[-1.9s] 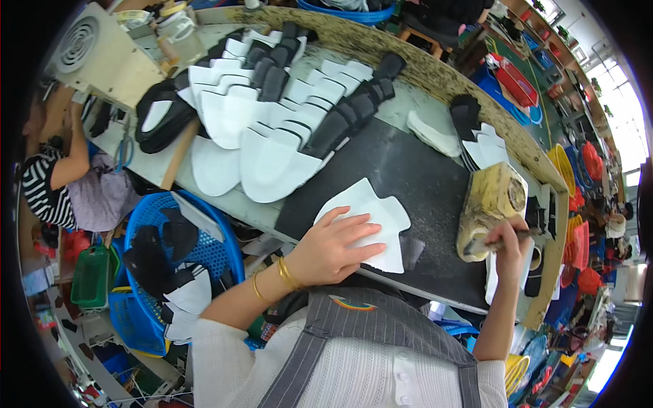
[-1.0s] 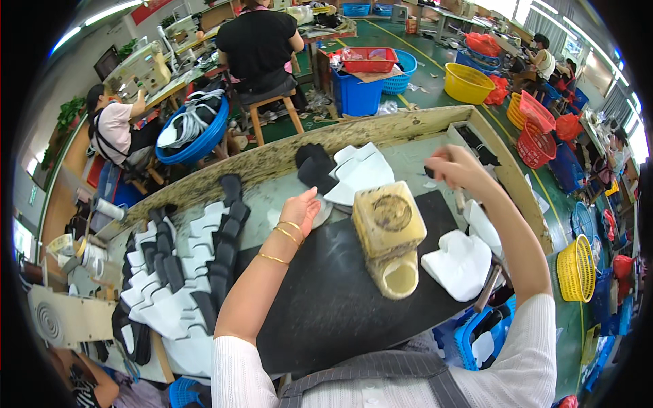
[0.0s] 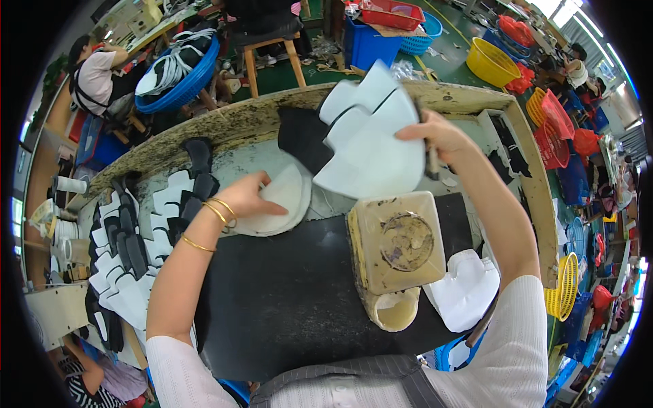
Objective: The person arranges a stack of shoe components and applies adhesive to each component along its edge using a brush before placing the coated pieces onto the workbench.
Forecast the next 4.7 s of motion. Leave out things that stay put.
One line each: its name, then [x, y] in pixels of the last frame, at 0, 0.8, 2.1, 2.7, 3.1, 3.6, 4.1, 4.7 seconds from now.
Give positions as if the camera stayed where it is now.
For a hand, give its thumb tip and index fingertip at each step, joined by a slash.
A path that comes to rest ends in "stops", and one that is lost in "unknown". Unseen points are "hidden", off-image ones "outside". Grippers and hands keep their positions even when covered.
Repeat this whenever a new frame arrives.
glue brush: [432, 155] [419, 369] [421, 304] [462, 289] [312, 333] [265, 306] [302, 342] [235, 296]
stack of white crescent pieces: [283, 202] hidden [355, 145] stops
white shoe upper with black tongue: [372, 153] [314, 380] [266, 351] [273, 340] [253, 347] [258, 344] [257, 342] [263, 343]
left hand: [285, 212]/[266, 193] [262, 325]/[265, 289] [264, 367]/[250, 330] [303, 370]/[297, 350] [277, 384]/[274, 362] [276, 385]/[280, 365] [272, 380]/[280, 367] [278, 386]/[282, 370]
right hand: [400, 134]/[392, 122] [397, 355]/[418, 272] [402, 302]/[407, 299] [468, 276]/[463, 276] [303, 325]/[303, 318] [247, 306]/[258, 307] [286, 347]/[295, 344] [219, 297]/[231, 292]

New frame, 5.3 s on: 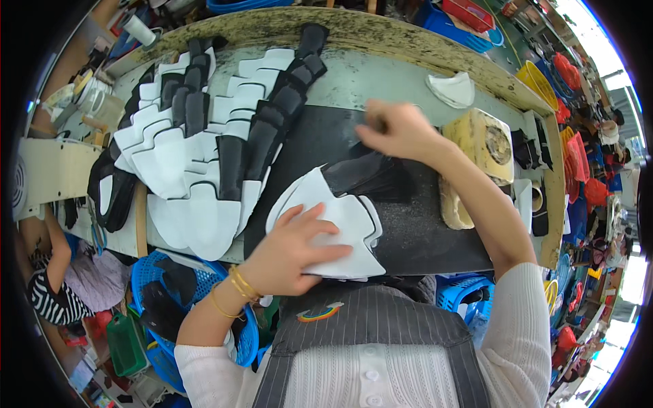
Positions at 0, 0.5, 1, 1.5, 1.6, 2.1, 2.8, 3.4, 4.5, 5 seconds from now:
glue brush: [367, 133] [480, 205] [388, 192] [378, 204] [392, 225] [342, 155] [511, 210] [481, 219] [395, 240] [351, 156]
white shoe upper with black tongue: [326, 226] [349, 79] stops
white shoe upper with black tongue: hidden [328, 226] [324, 229] [322, 229] [322, 225] [320, 230] [327, 80] stops
white shoe upper with black tongue: hidden hidden hidden hidden hidden hidden [305, 225] [324, 237] [325, 229] [329, 236]
left hand: [312, 269]/[347, 249] [338, 164]/[352, 119] [310, 282]/[343, 250] [310, 279]/[342, 259] [310, 276]/[340, 256] [318, 283]/[343, 261] [304, 115]/[337, 89] [314, 291]/[333, 238] [325, 282]/[351, 261] [330, 289]/[353, 267]
right hand: [365, 132]/[379, 128] [473, 197]/[472, 202] [382, 187]/[380, 189] [369, 198]/[373, 203] [373, 220]/[377, 222] [333, 159]/[341, 159] [507, 192]/[505, 199] [479, 201]/[476, 205] [380, 241]/[388, 242] [340, 161]/[348, 162]

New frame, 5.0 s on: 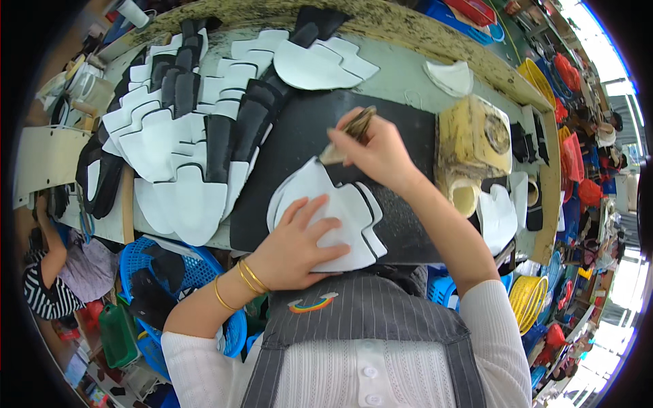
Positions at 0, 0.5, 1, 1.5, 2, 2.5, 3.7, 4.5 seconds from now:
glue brush: [347, 136] [415, 116] [476, 193] [386, 183] [360, 165] [392, 212] [440, 141] [486, 197]
white shoe upper with black tongue: [321, 219] [328, 207] [312, 71] stops
white shoe upper with black tongue: hidden hidden [342, 219] [314, 218] [314, 217] [315, 217] [324, 188] [289, 75]
white shoe upper with black tongue: hidden hidden hidden hidden hidden hidden [330, 254] [326, 213]
left hand: [322, 274]/[346, 252] [307, 239]/[349, 226] [329, 236]/[350, 183] [310, 272]/[339, 240] [309, 272]/[339, 243] [311, 269]/[335, 248] [300, 227]/[340, 211] [321, 208]/[295, 163]
right hand: [336, 140]/[344, 141] [398, 117]/[411, 124] [474, 183]/[472, 187] [384, 169]/[379, 174] [350, 162]/[355, 172] [371, 211]/[377, 218] [430, 127]/[440, 142] [484, 185]/[480, 190]

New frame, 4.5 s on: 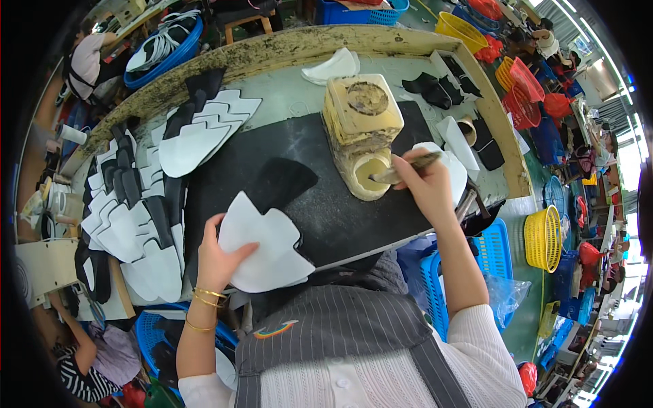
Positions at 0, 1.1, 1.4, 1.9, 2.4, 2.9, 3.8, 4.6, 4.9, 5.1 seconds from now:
glue brush: [404, 168] [289, 208] [310, 224] [299, 197] [239, 176] [428, 179] [307, 197] [295, 218] [312, 246] [296, 195]
white shoe upper with black tongue: [260, 247] [271, 251] [270, 248] [272, 250] [272, 248] [202, 181] [191, 182] stops
left hand: [254, 245]/[223, 215] [278, 297]/[291, 266] [277, 294]/[293, 269] [281, 294]/[293, 268] [279, 292]/[291, 266] [189, 221]/[204, 187] [278, 298]/[287, 260] [278, 297]/[290, 266] stops
right hand: [393, 159]/[397, 165] [272, 206]/[284, 204] [290, 230]/[304, 229] [278, 197]/[292, 200] [237, 190]/[248, 178] [414, 157]/[421, 169] [293, 193]/[300, 196] [283, 221]/[295, 219] [297, 252]/[311, 244] [274, 201]/[289, 201]

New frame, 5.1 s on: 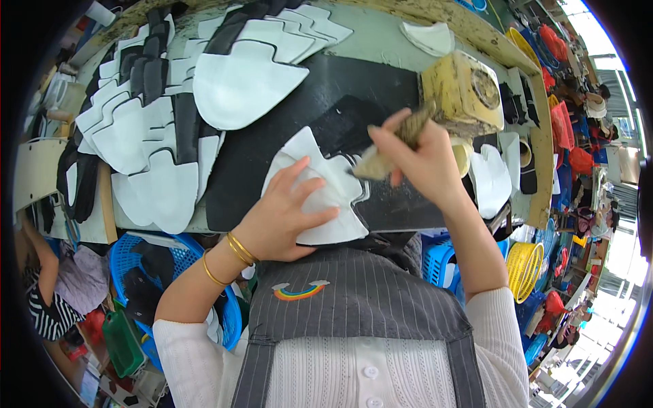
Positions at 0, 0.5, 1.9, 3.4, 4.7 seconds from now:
glue brush: [393, 144] [317, 104] [349, 92] [513, 182] [381, 155]
white shoe upper with black tongue: [312, 191] [311, 189] [317, 191] [232, 97] [232, 97]
right hand: [368, 140]/[378, 147] [317, 114]/[329, 103] [342, 101]/[357, 96] [512, 167]/[507, 168] [362, 152]/[364, 152]

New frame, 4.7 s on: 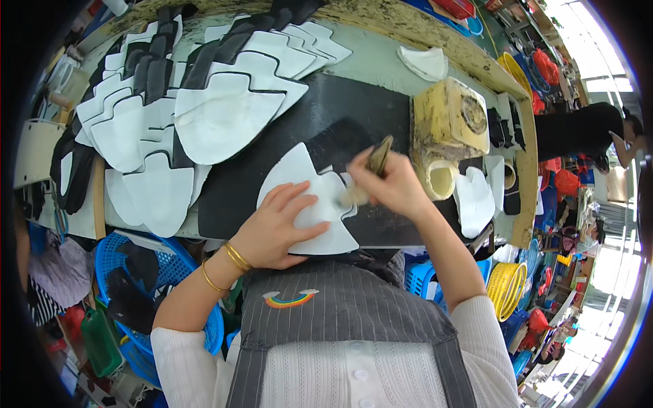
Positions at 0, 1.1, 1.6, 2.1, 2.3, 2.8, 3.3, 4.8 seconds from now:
glue brush: [367, 172] [326, 137] [382, 115] [467, 188] [456, 169] [455, 194] [365, 165] [342, 137]
white shoe upper with black tongue: [304, 204] [308, 206] [303, 203] [199, 149] stops
white shoe upper with black tongue: hidden hidden [335, 198] [335, 198] [329, 199] [320, 204] [314, 203] [313, 206]
left hand: [299, 256]/[328, 229] [302, 260]/[330, 231] [307, 250]/[331, 233] [263, 231]/[277, 190] [286, 242]/[313, 214] [302, 247]/[326, 224] [305, 254]/[336, 227] [312, 255]/[338, 242]
right hand: [350, 169]/[351, 169] [318, 143]/[327, 139] [367, 110]/[383, 115] [463, 176]/[461, 176] [449, 162]/[446, 168] [458, 174]/[452, 178] [352, 160]/[357, 163] [328, 139]/[337, 142]

